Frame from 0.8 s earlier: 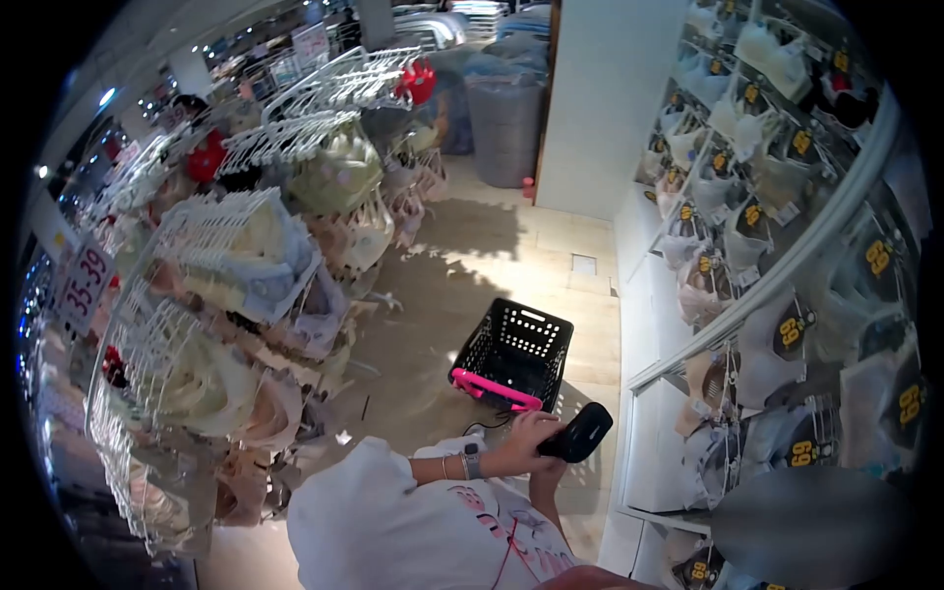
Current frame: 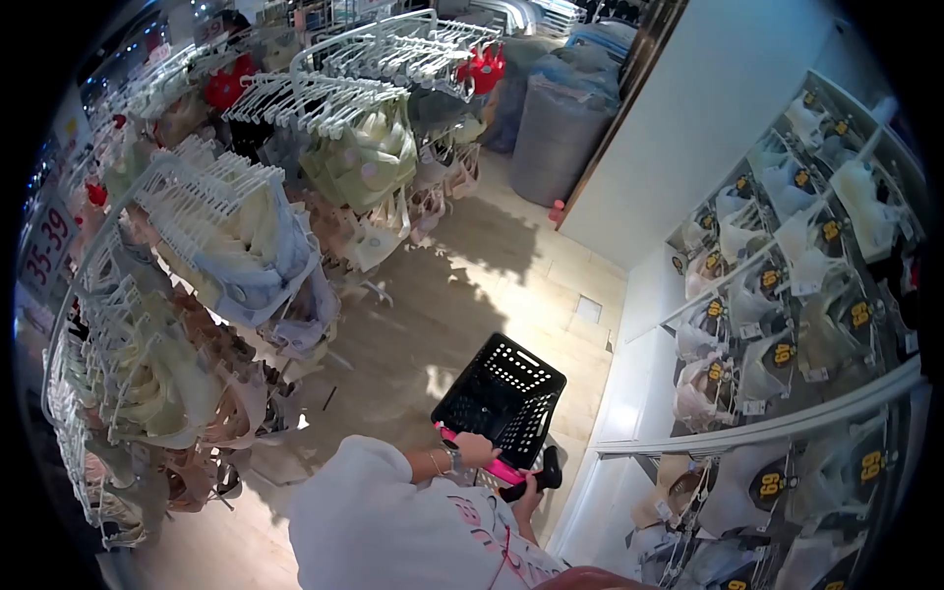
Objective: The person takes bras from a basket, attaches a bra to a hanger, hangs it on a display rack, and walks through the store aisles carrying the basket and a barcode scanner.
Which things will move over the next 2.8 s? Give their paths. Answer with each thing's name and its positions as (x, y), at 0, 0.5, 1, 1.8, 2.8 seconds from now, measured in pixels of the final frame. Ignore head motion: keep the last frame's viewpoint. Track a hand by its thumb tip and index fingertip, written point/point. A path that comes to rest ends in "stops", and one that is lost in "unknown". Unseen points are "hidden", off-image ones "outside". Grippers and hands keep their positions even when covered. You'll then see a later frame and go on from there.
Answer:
black shopping basket with pink handle: (499, 404) (503, 358) (524, 323) (532, 300) (517, 288)
black barcode scanner: (544, 473) (579, 423) (591, 341) (581, 283) (540, 249)
left hand: (499, 454)/(480, 457) (532, 420)/(516, 429) (557, 368)/(552, 387) (567, 329)/(574, 345) (551, 287)/(568, 297)
right hand: (531, 474)/(520, 471) (569, 425)/(561, 427) (585, 349)/(579, 355) (583, 295)/(579, 302) (550, 257)/(544, 261)

